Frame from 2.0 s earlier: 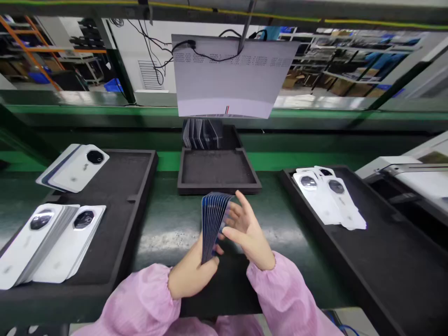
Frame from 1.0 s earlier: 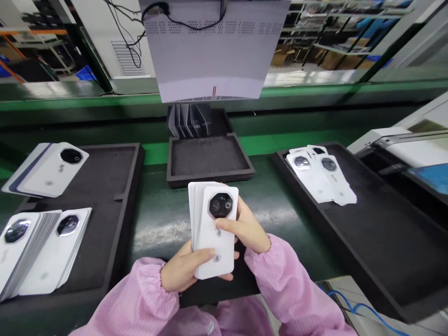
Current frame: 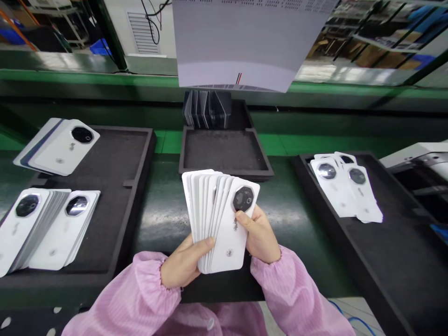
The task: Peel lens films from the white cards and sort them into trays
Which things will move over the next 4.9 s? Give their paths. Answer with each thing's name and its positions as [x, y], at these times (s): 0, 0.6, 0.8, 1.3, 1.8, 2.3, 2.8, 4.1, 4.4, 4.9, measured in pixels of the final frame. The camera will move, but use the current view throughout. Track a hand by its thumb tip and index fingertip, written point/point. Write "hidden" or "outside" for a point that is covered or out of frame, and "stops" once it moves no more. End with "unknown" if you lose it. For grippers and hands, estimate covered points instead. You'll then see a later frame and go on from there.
stack of white cards with blue backs: [220, 221] [220, 219] [220, 216] [218, 212] [220, 211] [222, 221] [237, 257] [238, 224] [232, 227] [228, 224]
left hand: [216, 238]/[224, 217] [205, 236]/[225, 220] [206, 234]/[222, 220] [200, 223]/[218, 210] [222, 245]/[226, 217] [223, 250]/[234, 230] [225, 294]/[246, 266] [222, 242]/[231, 228] [222, 239]/[233, 226] [219, 220]/[219, 203]
right hand: [238, 211]/[233, 202] [243, 210]/[239, 196] [244, 211]/[240, 192] [241, 207]/[240, 192] [241, 207]/[242, 195] [242, 238]/[240, 236] unknown

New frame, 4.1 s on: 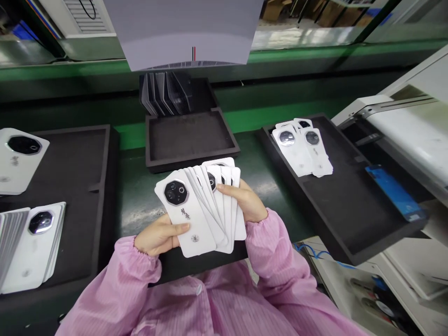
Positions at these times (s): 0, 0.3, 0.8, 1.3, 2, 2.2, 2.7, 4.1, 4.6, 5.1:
stack of white cards with blue backs: [203, 207] [198, 211] [196, 209] [194, 204] [183, 244] [184, 221] [177, 211] hidden hidden [163, 192]
single blue-backed card: [395, 192] [395, 192] [395, 192] [395, 192] [395, 192] [395, 192] [395, 192] [392, 169] [350, 170] [367, 175]
left hand: [191, 226]/[201, 212] [192, 224]/[202, 210] [185, 208]/[187, 191] [187, 217]/[184, 194] [177, 261]/[204, 238] [178, 239]/[203, 221] [175, 223]/[181, 204] unknown
right hand: [217, 186]/[211, 176] [206, 204]/[197, 186] [199, 201]/[191, 188] [196, 219]/[192, 189] [189, 216]/[182, 190] [181, 206]/[190, 170] [187, 212]/[183, 197] [393, 174]/[412, 163] [354, 188]/[360, 184] [370, 186]/[384, 181]

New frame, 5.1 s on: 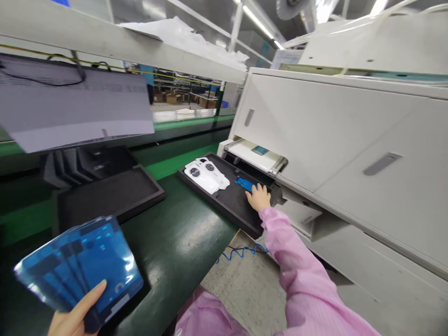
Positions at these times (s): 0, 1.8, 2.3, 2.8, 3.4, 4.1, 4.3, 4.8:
stack of white cards with blue backs: [84, 271] hidden hidden [76, 274] [82, 284] [81, 293] [72, 297] [73, 291]
single blue-backed card: [247, 186] [162, 274] [165, 271] [165, 271] [171, 286] [160, 213] [112, 263] [129, 241]
right hand: [248, 192]/[252, 186] [151, 298]/[142, 258] [220, 204]/[225, 209] [216, 205]/[221, 204] [170, 279]/[180, 247] [150, 243]/[156, 238] [122, 279]/[123, 264] [128, 266]/[131, 260]

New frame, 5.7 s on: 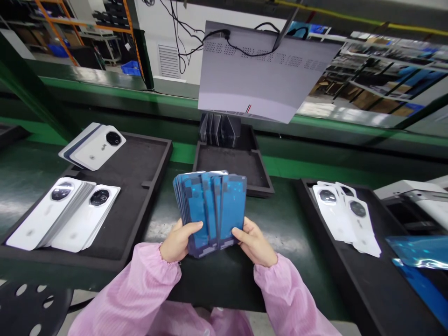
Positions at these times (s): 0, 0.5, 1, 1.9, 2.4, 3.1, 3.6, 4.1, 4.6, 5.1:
stack of white cards with blue backs: [209, 212] [207, 213] [207, 213] [213, 209] [210, 213] [212, 212] [215, 205] [210, 213] stops
single blue-backed card: [233, 211] [226, 218] [225, 217] [245, 206] [230, 213] [232, 212] [245, 206] [230, 214] [230, 216] [220, 217]
left hand: [205, 220]/[205, 203] [206, 220]/[206, 204] [205, 218]/[205, 203] [203, 218]/[200, 201] [206, 218]/[207, 204] [201, 213]/[206, 204] [200, 211]/[199, 197] [201, 212]/[205, 204] [200, 209]/[206, 203] [218, 233]/[218, 214]
right hand: [234, 228]/[229, 218] [228, 234]/[222, 227] [229, 233]/[223, 224] [244, 224]/[238, 215] [232, 229]/[226, 215] [234, 227]/[230, 210] [243, 221]/[242, 206] [234, 227]/[229, 211] [233, 229]/[229, 211] [222, 233]/[222, 213]

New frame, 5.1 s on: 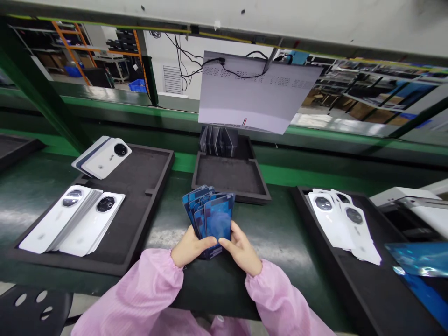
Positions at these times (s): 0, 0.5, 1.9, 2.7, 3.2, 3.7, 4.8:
stack of white cards with blue backs: [209, 219] [212, 218] [212, 244] [222, 241] [224, 239] [219, 239] hidden
single white card with black lens: hidden hidden [216, 245] [230, 246] [232, 244] [222, 243] [224, 239]
left hand: [216, 236]/[217, 219] [220, 235]/[201, 210] [203, 238]/[232, 243] [220, 276]/[237, 264] [218, 274]/[234, 263] [210, 269]/[237, 267] unknown
right hand: [221, 237]/[221, 218] [218, 238]/[220, 218] [224, 226]/[227, 198] [249, 220]/[249, 215] [250, 223]/[253, 225] [239, 251]/[234, 249] [239, 250]/[232, 248]

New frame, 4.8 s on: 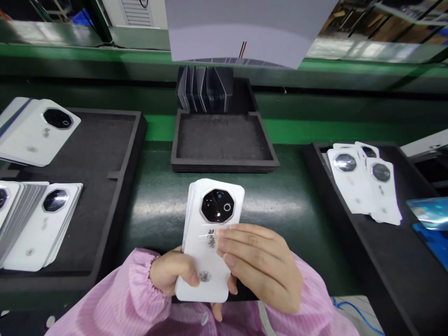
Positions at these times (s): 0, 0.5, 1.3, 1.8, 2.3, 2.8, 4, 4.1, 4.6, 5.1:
stack of white cards with blue backs: hidden [207, 240] [208, 243] [215, 242] [207, 235] [180, 224] [180, 232] [178, 232] [179, 226] [186, 240]
single white card with black lens: [211, 242] [212, 242] [214, 245] [293, 182] [271, 189] [270, 187] [237, 277] stops
clear round lens film: hidden hidden hidden hidden hidden [223, 217] [218, 217] [218, 218] [221, 213] [190, 213]
right hand: [234, 272]/[224, 263] [235, 271]/[223, 263] [221, 236]/[241, 194] [310, 174]/[314, 170] [289, 171]/[282, 172] [300, 174]/[306, 170] [232, 216]/[231, 211] [225, 216]/[227, 220] [232, 228]/[216, 231] [207, 217]/[207, 217]

